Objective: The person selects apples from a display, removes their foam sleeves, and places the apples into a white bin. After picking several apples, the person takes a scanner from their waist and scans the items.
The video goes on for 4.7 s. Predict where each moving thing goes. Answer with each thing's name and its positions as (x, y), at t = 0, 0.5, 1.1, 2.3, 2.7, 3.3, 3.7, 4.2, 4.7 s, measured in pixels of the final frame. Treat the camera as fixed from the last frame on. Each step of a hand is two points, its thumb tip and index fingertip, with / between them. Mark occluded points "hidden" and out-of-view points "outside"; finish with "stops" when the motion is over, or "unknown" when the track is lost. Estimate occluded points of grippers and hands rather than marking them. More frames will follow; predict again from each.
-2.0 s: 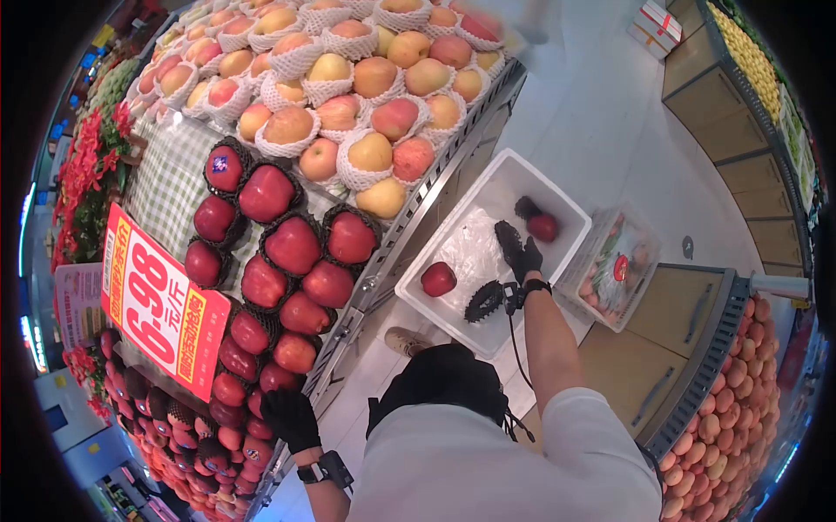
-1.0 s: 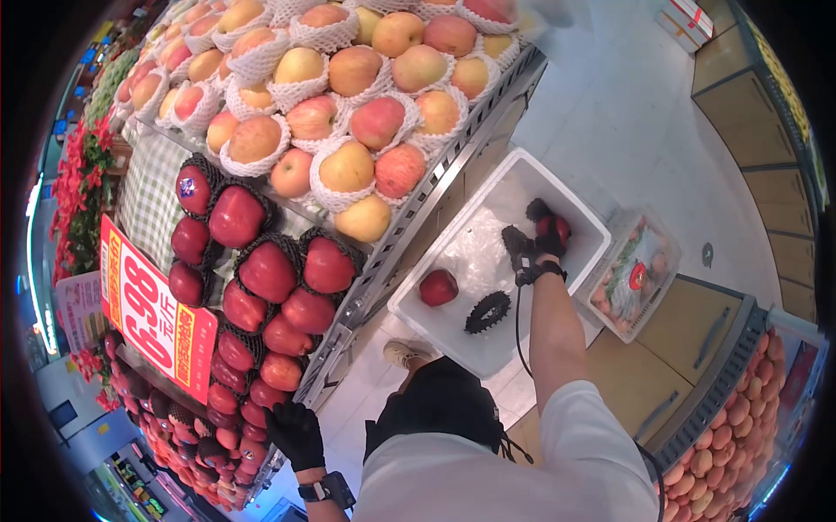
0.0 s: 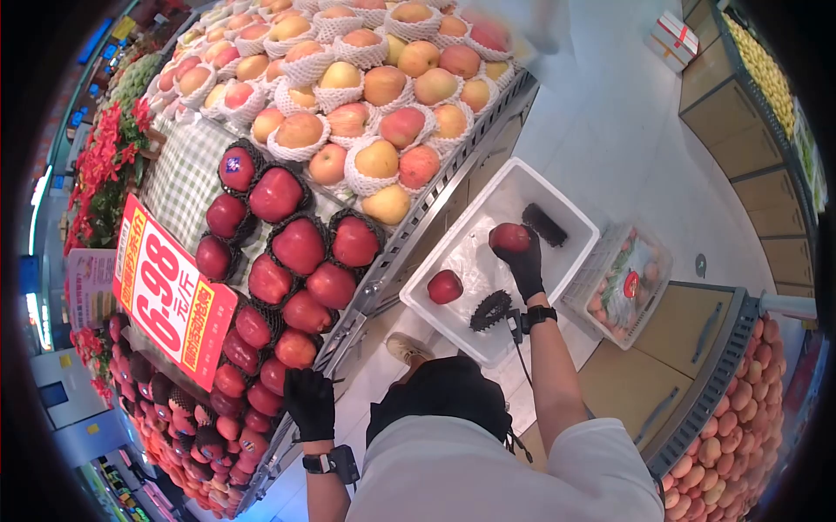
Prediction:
red apple: (509, 239) (437, 274) (282, 352) (238, 375) (249, 362) (255, 372) (278, 369) (283, 384) (291, 386)
left hand: (288, 372)/(296, 383) (275, 356)/(284, 363) (302, 367)/(273, 329) (279, 400)/(265, 373) (268, 375)/(251, 342) (240, 376)/(273, 345) (261, 378)/(288, 355) (273, 388)/(293, 374) (294, 394)/(298, 379)
right hand: (496, 249)/(520, 226) (459, 270)/(442, 251) (296, 340)/(297, 318) (267, 374)/(253, 339) (274, 373)/(257, 317) (385, 279)/(379, 269) (508, 264)/(501, 265) (502, 271)/(504, 253) (503, 259)/(504, 239)

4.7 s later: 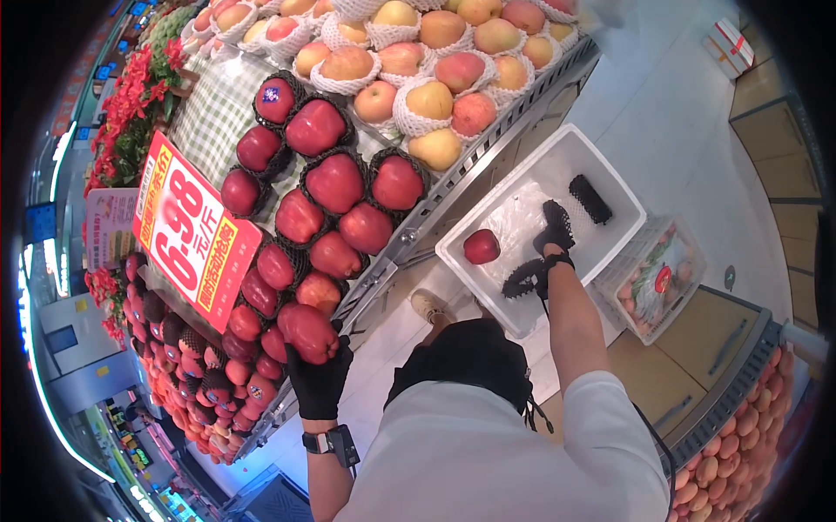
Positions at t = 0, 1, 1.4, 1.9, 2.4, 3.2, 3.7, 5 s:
red apple: (308, 333) (329, 318) (325, 321) (319, 302) (331, 290) (351, 293) (344, 307) (327, 303)
black foam net sleeve: (556, 219) (457, 206) (375, 253) (349, 268) (357, 264) (334, 251) (330, 266) (309, 299)
left hand: (311, 342)/(318, 326) (321, 344)/(325, 297) (316, 351)/(322, 294) (318, 316)/(325, 281) (331, 306)/(328, 287) (332, 315)/(309, 289) (302, 294)/(313, 271) (283, 302)/(307, 265)
right hand: (545, 227)/(548, 207) (479, 202)/(481, 187) (397, 243)/(392, 234) (365, 279)/(373, 236) (348, 297)/(362, 247) (361, 314)/(360, 243) (353, 334)/(348, 254) (321, 336)/(333, 245)

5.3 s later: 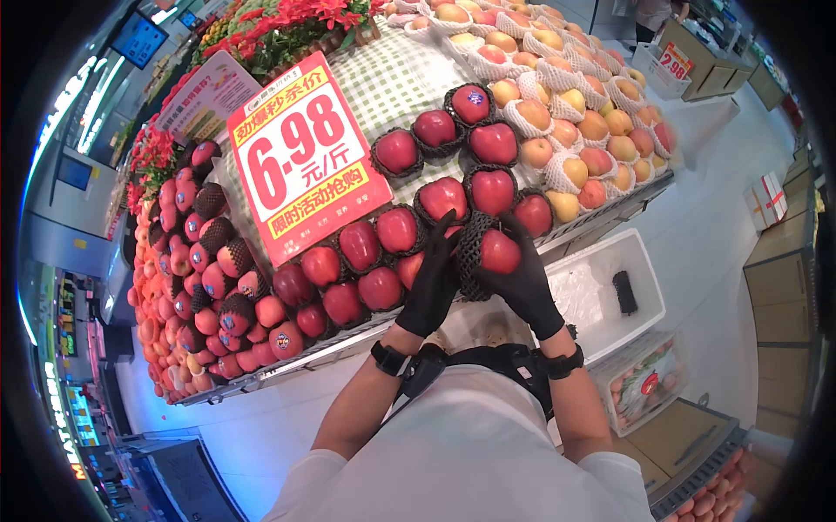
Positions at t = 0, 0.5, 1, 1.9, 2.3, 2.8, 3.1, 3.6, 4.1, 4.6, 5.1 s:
red apple: (496, 252) (420, 256) (401, 247) (408, 119) (431, 55) (437, 73) (446, 75) stops
black foam net sleeve: (472, 254) (407, 242) (386, 239) (395, 128) (424, 64) (429, 79) (434, 84) stops
left hand: (444, 237)/(464, 219) (379, 246)/(407, 237) (359, 241)/(381, 228) (342, 198)/(358, 184) (330, 220)/(352, 204) (313, 233)/(338, 215) (309, 239)/(336, 221) (329, 250)/(329, 267) (344, 263)/(337, 282) (369, 258)/(364, 274) (415, 256)/(424, 265)
right hand: (473, 273)/(506, 214) (379, 278)/(417, 219) (361, 264)/(389, 218) (384, 131)/(408, 94) (419, 59)/(435, 45) (425, 75)/(438, 61) (435, 63)/(456, 54) (535, 147)/(544, 161) (577, 318)/(575, 327) (572, 325)/(564, 325) (563, 299)/(560, 311)

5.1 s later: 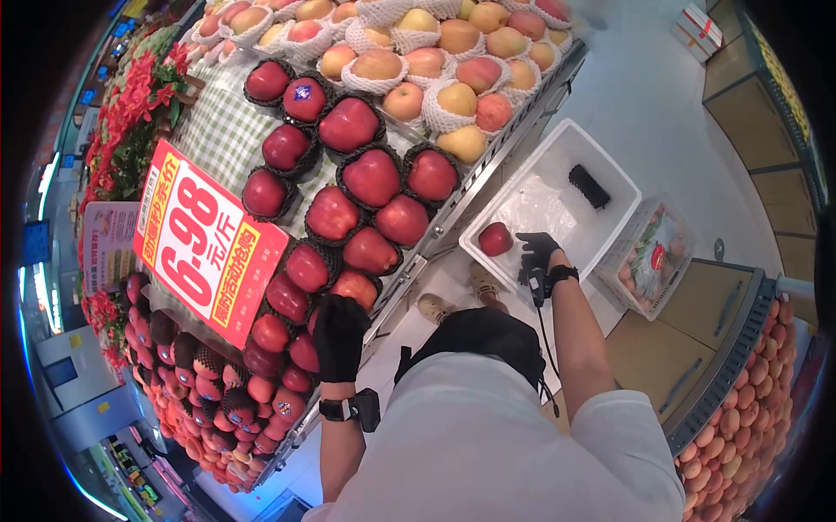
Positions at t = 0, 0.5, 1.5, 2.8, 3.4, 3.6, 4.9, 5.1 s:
red apple: (495, 239) (494, 237) (506, 230) (307, 327) (324, 300) (311, 309) (304, 289) (305, 296)
left hand: (324, 299)/(336, 305) (339, 323)/(351, 328) (343, 325)/(356, 329) (320, 353)/(301, 316) (336, 323)/(304, 286) (330, 334)/(288, 292) (301, 309)/(289, 280) (307, 310)/(307, 279)
right hand: (519, 234)/(523, 245) (490, 233)/(499, 242) (512, 225)/(509, 221) (324, 338)/(312, 296) (335, 312)/(334, 265) (333, 327)/(319, 269) (333, 295)/(323, 247) (343, 297)/(327, 263)

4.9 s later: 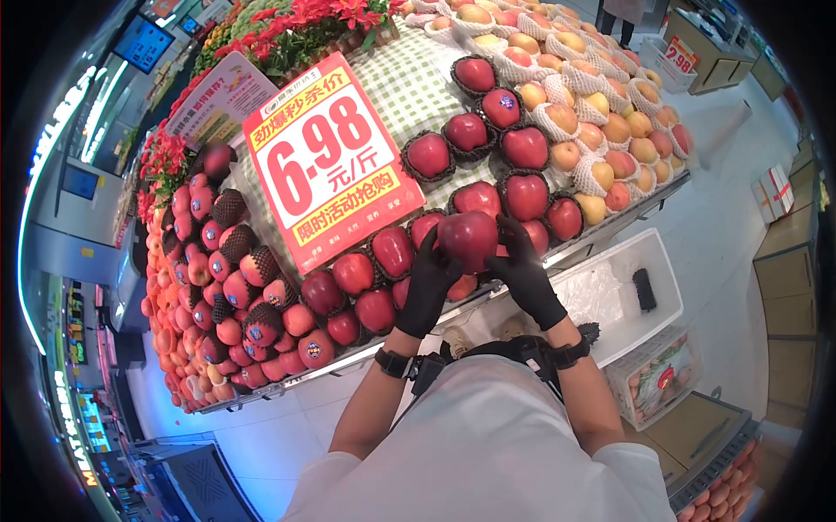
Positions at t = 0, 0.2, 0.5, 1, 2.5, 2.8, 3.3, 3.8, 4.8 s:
red apple: (468, 240) (452, 249) (464, 249) (498, 277) (456, 284) (441, 277) (447, 276) (448, 281) (432, 254)
black foam net sleeve: (589, 333) (589, 333) (589, 333) (589, 333) (602, 302) (614, 277) (524, 237) (478, 246) (448, 224)
left hand: (458, 254)/(448, 228) (452, 260)/(451, 239) (444, 243)/(474, 236) (492, 294)/(489, 259) (431, 285)/(452, 274) (418, 280)/(441, 267) (415, 278)/(448, 260) (421, 287)/(447, 257) (435, 258)/(428, 240)
right hand: (490, 258)/(499, 219) (508, 261)/(502, 231) (555, 265)/(548, 254) (617, 302)/(613, 298) (612, 302)/(606, 299) (625, 269)/(615, 262) (542, 231)/(534, 215) (506, 239)/(506, 224) (455, 265)/(456, 234)

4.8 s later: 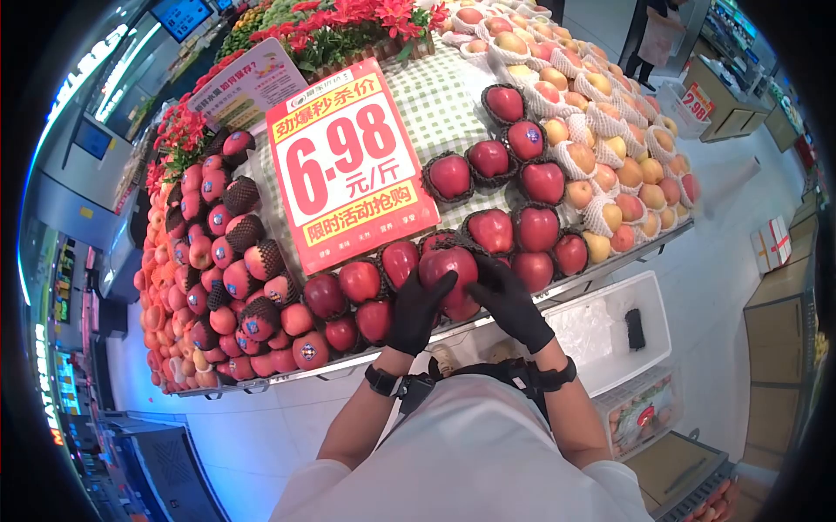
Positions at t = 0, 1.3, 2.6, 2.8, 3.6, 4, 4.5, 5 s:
red apple: (448, 274) (478, 270) (473, 288) (457, 276) (455, 277) (455, 282) (451, 285) (448, 290)
black foam net sleeve: (465, 247) (438, 260) (452, 256) (464, 241) (487, 259) (488, 268) (485, 272) (457, 257)
left hand: (451, 278)/(444, 260) (431, 269)/(428, 240) (466, 293)/(459, 253) (440, 280)/(450, 256) (442, 283)/(443, 251) (444, 292)/(439, 258) stops
right hand: (470, 288)/(473, 258) (465, 302)/(495, 242) (472, 318)/(486, 251) (495, 280)/(506, 250) (504, 283)/(506, 278) (496, 273)/(499, 268) (498, 275)/(499, 270) (460, 307)/(477, 252)

